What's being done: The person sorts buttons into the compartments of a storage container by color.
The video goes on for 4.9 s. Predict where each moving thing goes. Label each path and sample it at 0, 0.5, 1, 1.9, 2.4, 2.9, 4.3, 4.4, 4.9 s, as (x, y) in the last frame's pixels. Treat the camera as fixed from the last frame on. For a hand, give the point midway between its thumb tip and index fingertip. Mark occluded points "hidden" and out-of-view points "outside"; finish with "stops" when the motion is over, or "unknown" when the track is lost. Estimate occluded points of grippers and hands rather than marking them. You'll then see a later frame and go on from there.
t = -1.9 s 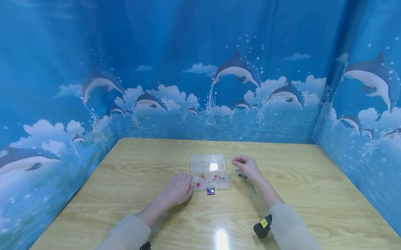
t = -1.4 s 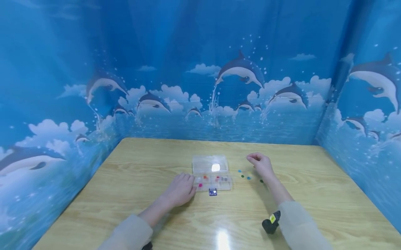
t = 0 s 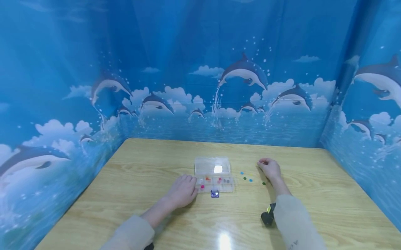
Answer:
yellow button: (259, 167) (258, 167) (258, 167) (258, 167) (260, 164) (263, 161) (248, 160) (246, 160) (238, 165)
right hand: (259, 163) (258, 163) (258, 164) (259, 165) (260, 163) (263, 159) (248, 158) (246, 159) (238, 163)

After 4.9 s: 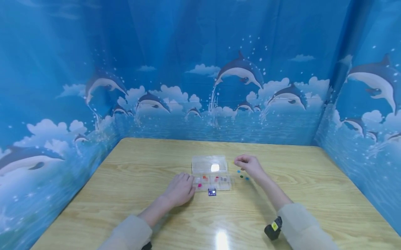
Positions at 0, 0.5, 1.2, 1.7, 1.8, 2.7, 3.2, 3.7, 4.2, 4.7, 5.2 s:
yellow button: (235, 163) (224, 167) (212, 172) (208, 174) (208, 174) (206, 179) stops
right hand: (234, 162) (224, 166) (212, 171) (208, 173) (208, 173) (216, 168) (232, 163) (246, 164) (250, 164) (250, 165) (248, 169)

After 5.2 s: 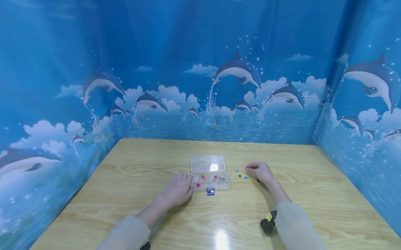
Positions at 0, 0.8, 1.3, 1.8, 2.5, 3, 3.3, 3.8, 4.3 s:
yellow button: (246, 172) (246, 173) (247, 172) (248, 172) (248, 168) (247, 166) (243, 166) (237, 165) (232, 166)
right hand: (246, 168) (246, 172) (247, 173) (248, 170) (248, 167) (247, 165) (244, 164) (237, 164) (232, 165)

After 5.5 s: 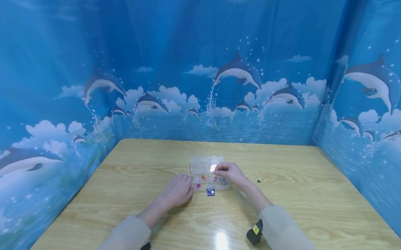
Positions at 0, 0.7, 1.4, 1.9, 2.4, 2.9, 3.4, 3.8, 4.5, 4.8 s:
yellow button: (213, 173) (208, 175) (206, 177) (207, 185) stops
right hand: (213, 172) (208, 175) (205, 177) (208, 174) (217, 168) (227, 164) (234, 164) (237, 164) stops

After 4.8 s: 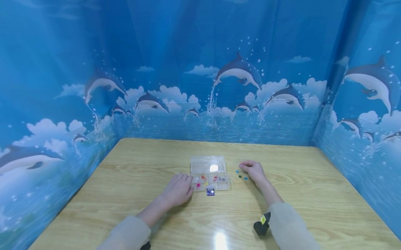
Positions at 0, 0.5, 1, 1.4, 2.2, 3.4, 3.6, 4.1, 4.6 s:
light blue button: (237, 172) (237, 172) (237, 172) (237, 172) (237, 173) (233, 169) (230, 168) (222, 171) (217, 175)
right hand: (240, 165) (238, 169) (237, 171) (237, 172) (238, 173) (234, 168) (231, 168) (223, 171) (217, 175)

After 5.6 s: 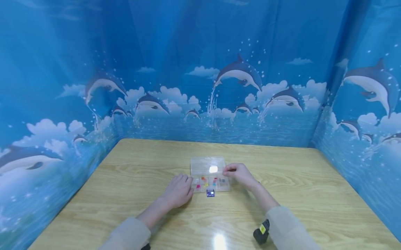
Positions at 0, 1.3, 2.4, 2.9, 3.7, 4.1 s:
light blue button: (246, 180) (246, 180) (246, 180) (245, 179) (246, 175) (245, 171)
right hand: (223, 173) (246, 170) (245, 179) (245, 180) (247, 175) (246, 171)

